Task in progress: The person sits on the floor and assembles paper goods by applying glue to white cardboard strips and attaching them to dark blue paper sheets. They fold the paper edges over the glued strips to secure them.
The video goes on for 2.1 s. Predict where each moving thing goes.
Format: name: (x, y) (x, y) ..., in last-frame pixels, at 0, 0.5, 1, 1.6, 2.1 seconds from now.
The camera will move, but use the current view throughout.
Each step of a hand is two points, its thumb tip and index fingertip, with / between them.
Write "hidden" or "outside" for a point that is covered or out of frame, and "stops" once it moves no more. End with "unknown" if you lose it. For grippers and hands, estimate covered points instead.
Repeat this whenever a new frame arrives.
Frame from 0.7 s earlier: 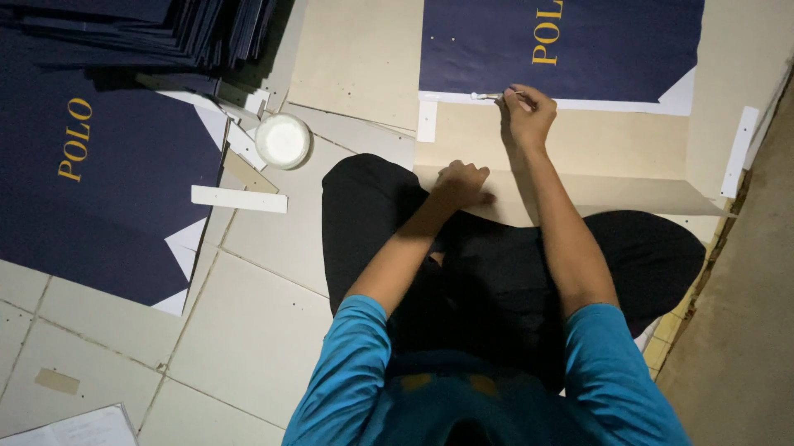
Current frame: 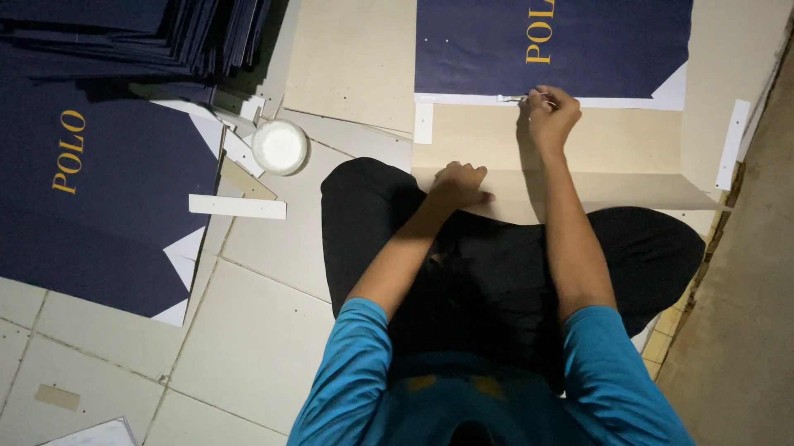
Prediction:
small glue brush: (522, 98) (521, 89) (456, 89) (472, 86) (470, 84)
right hand: (532, 91)/(537, 85) (537, 79)/(536, 77) (466, 81)/(467, 80) (487, 79)/(485, 77) (480, 76)/(480, 73)

